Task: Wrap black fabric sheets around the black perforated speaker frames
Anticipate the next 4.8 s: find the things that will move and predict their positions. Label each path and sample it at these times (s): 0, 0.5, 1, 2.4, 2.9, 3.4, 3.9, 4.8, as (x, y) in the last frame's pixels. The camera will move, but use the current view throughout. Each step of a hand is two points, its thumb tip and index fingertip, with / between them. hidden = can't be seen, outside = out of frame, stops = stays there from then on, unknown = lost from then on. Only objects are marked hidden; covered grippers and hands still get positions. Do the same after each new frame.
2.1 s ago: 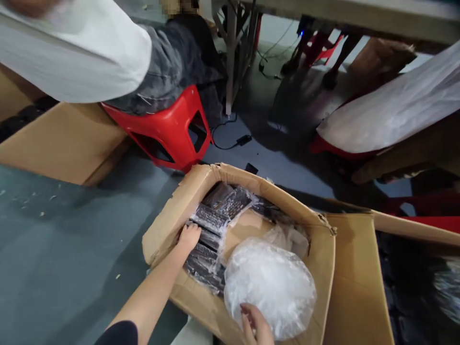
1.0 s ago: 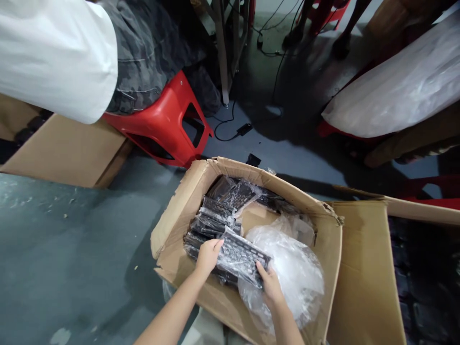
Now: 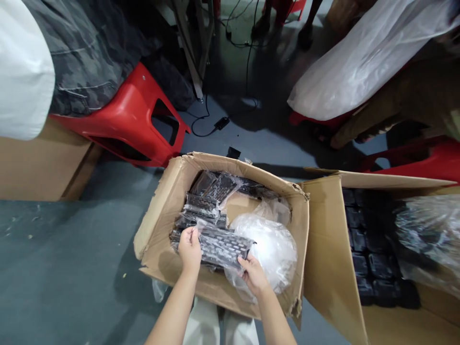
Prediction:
black perforated speaker frame: (224, 248) (223, 259) (224, 256) (244, 196) (244, 196) (244, 196) (244, 196) hidden
black perforated speaker frame: hidden hidden hidden (210, 214) (223, 242) (229, 233) (223, 236) (237, 210)
clear plastic sleeve: (221, 245) (216, 256) (209, 255) stops
clear plastic sleeve: hidden hidden hidden (210, 214) (221, 242) (227, 234) (215, 237) (184, 225)
left hand: (198, 232)/(200, 231) (189, 237)/(197, 239) (174, 242)/(180, 243) (206, 207)/(213, 203) (228, 232)/(229, 229) (203, 226)/(200, 234) (200, 226)/(198, 229) (186, 225)/(184, 227)
right hand: (239, 257)/(238, 254) (247, 269)/(246, 279) (243, 260)/(241, 263) (232, 240)/(234, 226) (232, 248)/(234, 233) (243, 242)/(238, 233) (237, 232)/(235, 227) (231, 216)/(235, 214)

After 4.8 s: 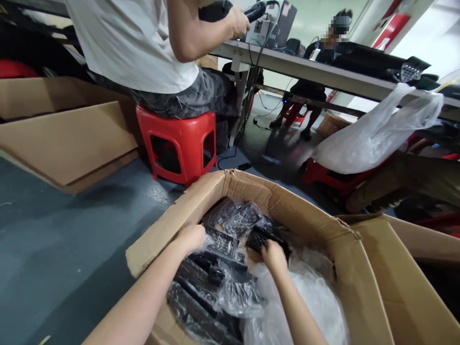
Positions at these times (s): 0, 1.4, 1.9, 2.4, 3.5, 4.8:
black perforated speaker frame: (221, 245) (269, 241) (267, 242) (272, 244) (272, 244) hidden
black perforated speaker frame: hidden (229, 254) (228, 250) (225, 243) (251, 222) (273, 244)
clear plastic sleeve: (205, 240) (223, 231) (216, 242) hidden (220, 241) (224, 224)
left hand: (207, 240)/(204, 243) (218, 215)/(213, 222) (211, 245)/(208, 247) unknown
right hand: (257, 250)/(263, 248) (281, 243)/(281, 247) (275, 247)/(277, 245) (237, 250)/(236, 249) (243, 231)/(239, 228) (286, 247)/(287, 252)

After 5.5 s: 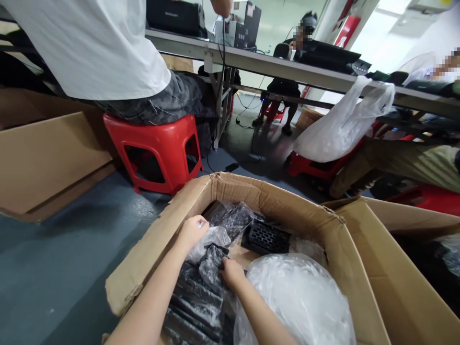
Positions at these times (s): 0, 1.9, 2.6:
black perforated speaker frame: (213, 267) (273, 238) (273, 238)
black perforated speaker frame: (236, 220) (236, 220) (253, 213)
clear plastic sleeve: (210, 241) (214, 221) (217, 238)
left hand: (207, 224)/(208, 228) (205, 217)/(205, 217) (221, 226)/(219, 223)
right hand: (223, 274)/(223, 266) (281, 236)/(286, 230) (256, 230)/(257, 229)

